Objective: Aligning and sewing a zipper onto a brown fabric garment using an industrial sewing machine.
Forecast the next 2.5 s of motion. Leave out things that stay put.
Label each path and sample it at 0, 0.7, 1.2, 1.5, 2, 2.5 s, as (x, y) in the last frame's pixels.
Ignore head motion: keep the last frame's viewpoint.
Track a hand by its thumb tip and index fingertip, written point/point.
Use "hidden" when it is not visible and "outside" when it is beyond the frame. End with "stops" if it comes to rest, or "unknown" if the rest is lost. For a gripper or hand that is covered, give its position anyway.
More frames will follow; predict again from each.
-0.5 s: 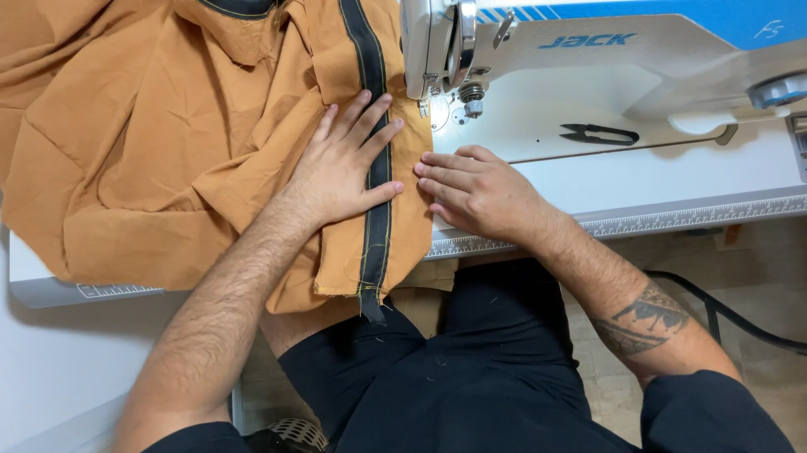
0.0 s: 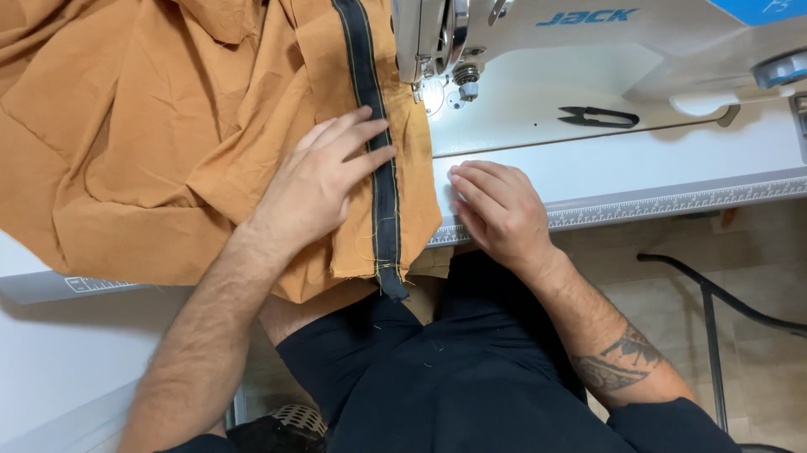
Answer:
brown fabric garment with black zipper: (231, 142) (242, 153) (249, 151) stops
left hand: (354, 178)/(394, 147) (385, 218)/(418, 208) (392, 208)/(406, 214) (392, 213)/(396, 218) stops
right hand: (452, 193)/(453, 178) (432, 251)/(430, 228) (436, 256)/(423, 244) (436, 269)/(424, 257) (437, 245)/(426, 238) (427, 248)/(424, 245)

